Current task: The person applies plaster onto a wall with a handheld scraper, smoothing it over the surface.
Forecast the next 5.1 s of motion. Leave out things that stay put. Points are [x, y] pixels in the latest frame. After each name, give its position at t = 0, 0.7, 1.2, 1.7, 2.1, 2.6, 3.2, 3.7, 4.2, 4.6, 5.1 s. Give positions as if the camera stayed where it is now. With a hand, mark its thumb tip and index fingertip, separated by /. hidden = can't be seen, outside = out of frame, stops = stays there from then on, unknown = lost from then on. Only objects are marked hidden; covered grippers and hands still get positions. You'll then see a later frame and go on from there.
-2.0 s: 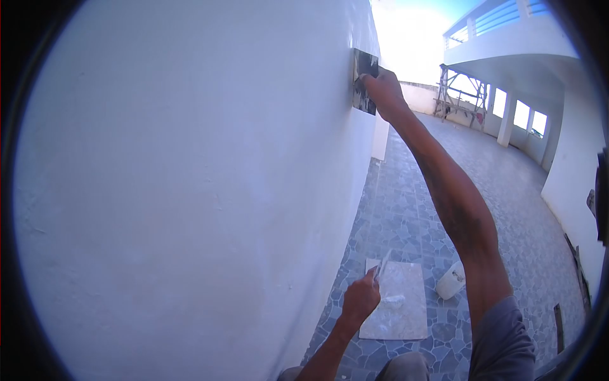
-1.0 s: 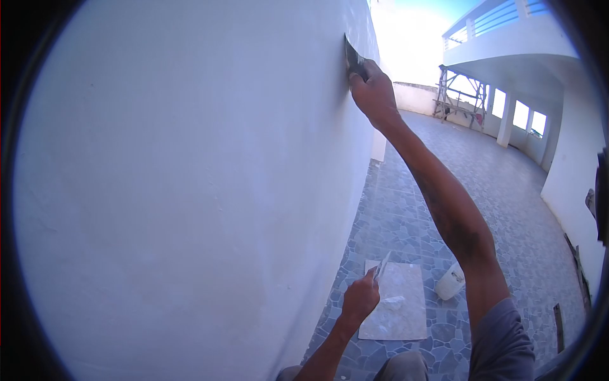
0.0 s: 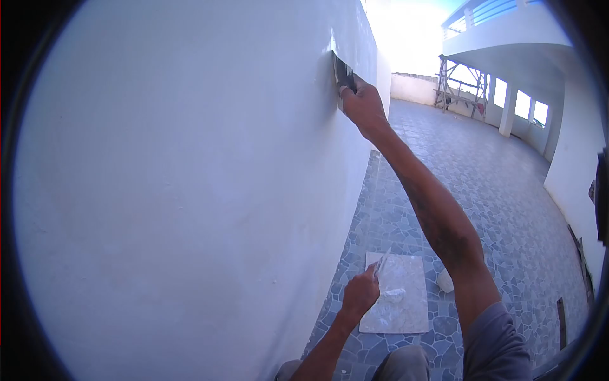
dark metal scraper: [344, 76] [349, 43] [329, 77] [362, 102] [346, 96] [317, 119] [347, 99] [361, 76] [343, 79] [348, 126] [346, 110]
right hand: [346, 90]/[343, 81] [346, 41]/[343, 40] [339, 95]/[327, 70] [361, 104]/[357, 102] [341, 96]/[338, 95] [324, 144]/[317, 111] [343, 93]/[341, 96] [358, 78]/[358, 76] [341, 84]/[342, 76] [349, 134]/[347, 122] [344, 109]/[339, 105]

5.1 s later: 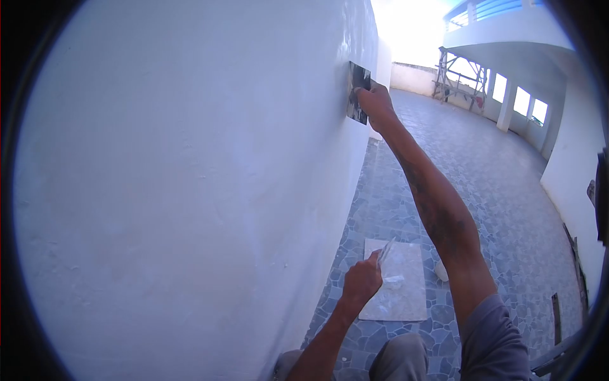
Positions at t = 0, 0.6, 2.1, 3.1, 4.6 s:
dark metal scraper: [359, 92] [373, 83] [343, 91] [358, 174] [420, 308]
plaster-covered metal scraper: [384, 252] [386, 255] [388, 254] [369, 277] [389, 310]
left hand: [377, 266]/[376, 253] [378, 267]/[378, 255] [381, 265]/[381, 253] [354, 264]/[350, 262] [389, 302]/[390, 290]
right hand: [358, 91]/[352, 87] [372, 76]/[368, 76] [355, 108]/[342, 82] [366, 186]/[359, 180] [428, 318]/[419, 310]

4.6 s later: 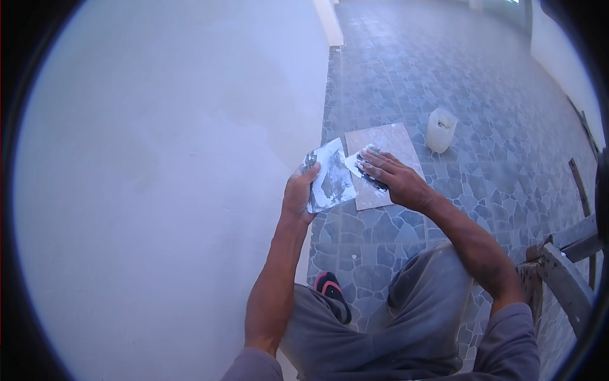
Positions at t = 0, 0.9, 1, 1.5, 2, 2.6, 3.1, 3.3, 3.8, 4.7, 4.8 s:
dark metal scraper: [366, 167] [379, 176] [374, 175] [360, 201] [345, 200] [348, 196] [348, 197] [352, 187] [334, 184] [341, 199] [337, 201]
plaster-covered metal scraper: [328, 175] [315, 185] [312, 186] [305, 184] [311, 177] [320, 184] [321, 187] [320, 185] [310, 203] [278, 192] [279, 190]
left hand: [318, 165]/[324, 155] [302, 173]/[299, 166] [300, 174]/[296, 168] [291, 179]/[283, 172] [312, 186]/[299, 174] [323, 194]/[314, 177] [324, 197]/[315, 181] [320, 198]/[311, 184] [292, 191]/[304, 186] [263, 187]/[261, 178] [268, 189]/[264, 180]
right hand: [385, 178]/[362, 167] [388, 184]/[381, 172] [384, 185]/[377, 171] [361, 199]/[363, 198] [347, 194]/[346, 193] [351, 189]/[348, 186] [350, 190]/[345, 187] [355, 183]/[352, 182] [351, 199]/[326, 180] [349, 210]/[346, 195] [342, 211]/[341, 199]

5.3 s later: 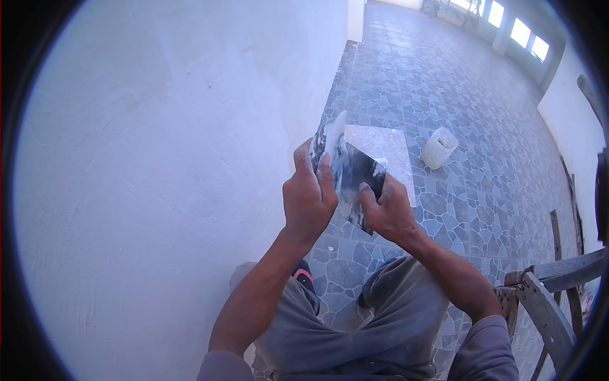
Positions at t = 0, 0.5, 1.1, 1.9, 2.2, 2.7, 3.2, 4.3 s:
dark metal scraper: [362, 186] [364, 187] [370, 182] [311, 50] [300, 44] [287, 49] [297, 49] [285, 38]
plaster-covered metal scraper: [328, 152] [340, 155] [329, 151] [320, 172] [318, 176] [312, 173] [306, 171] [306, 165]
left hand: [326, 159]/[313, 140] [340, 167]/[329, 145] [327, 160]/[317, 143] [325, 182]/[320, 180] [310, 186]/[309, 176] [311, 175]/[309, 172] [299, 178]/[298, 172] [300, 173]/[299, 169]
right hand: [365, 189]/[363, 176] [366, 188]/[362, 175] [377, 181]/[372, 176] [313, 47]/[314, 46] [302, 45]/[305, 41] [291, 56]/[286, 43] [297, 43]/[294, 46] [286, 44]/[284, 33]

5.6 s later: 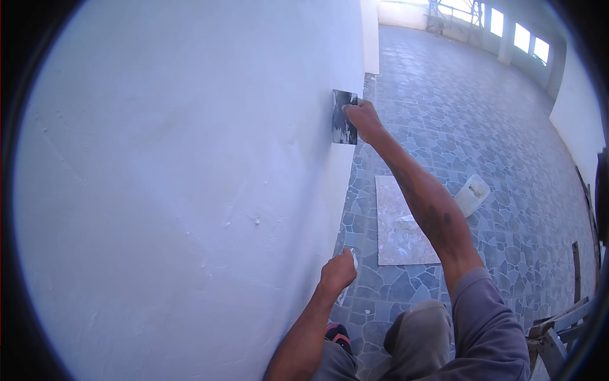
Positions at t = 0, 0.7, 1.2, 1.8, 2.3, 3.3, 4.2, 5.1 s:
dark metal scraper: [344, 117] [349, 112] [336, 96] [351, 121] [334, 123] [332, 127] [328, 141] [326, 171]
plaster-covered metal scraper: [350, 270] [350, 270] [351, 270] [351, 270] [353, 270] [352, 273] [351, 275] [348, 289]
left hand: [347, 264]/[344, 257] [346, 264]/[344, 256] [347, 264]/[345, 257] [347, 264]/[344, 256] [349, 263]/[346, 255] [347, 264]/[345, 258] [346, 265]/[343, 258] [343, 279]/[341, 270]
right hand: [343, 107]/[340, 111] [353, 114]/[348, 106] [343, 106]/[334, 86] [349, 116]/[347, 110] [336, 131]/[331, 114] [340, 131]/[330, 113] [334, 145]/[325, 127] [328, 160]/[325, 156]

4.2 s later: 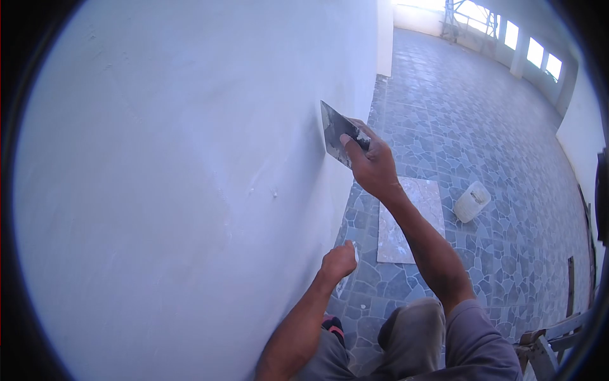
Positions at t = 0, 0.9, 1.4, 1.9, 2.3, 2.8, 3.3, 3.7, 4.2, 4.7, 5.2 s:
dark metal scraper: [342, 134] [338, 162] [327, 162] [331, 135] [327, 154] [321, 145] [334, 150] [340, 150] [330, 151] [328, 154] [341, 177]
plaster-covered metal scraper: [351, 266] [348, 278] [336, 289] [335, 290] [336, 289] [337, 291] [335, 293] [335, 293] [337, 292] [336, 293] [341, 292]
left hand: [347, 255]/[345, 248] [344, 268]/[343, 260] [333, 275]/[331, 266] [332, 276]/[331, 268] [333, 276]/[332, 266] [334, 276]/[333, 267] [334, 276]/[333, 269] [333, 276]/[332, 271] [342, 274]/[335, 269] [334, 277]/[334, 270] [340, 275]/[339, 269]
right hand: [347, 138]/[340, 122] [341, 152]/[338, 149] [328, 147]/[330, 143] [334, 135]/[331, 120] [341, 160]/[327, 138] [329, 159]/[315, 132] [337, 142]/[332, 123] [349, 159]/[340, 135] [335, 153]/[331, 133] [331, 157]/[329, 135] [345, 177]/[339, 155]

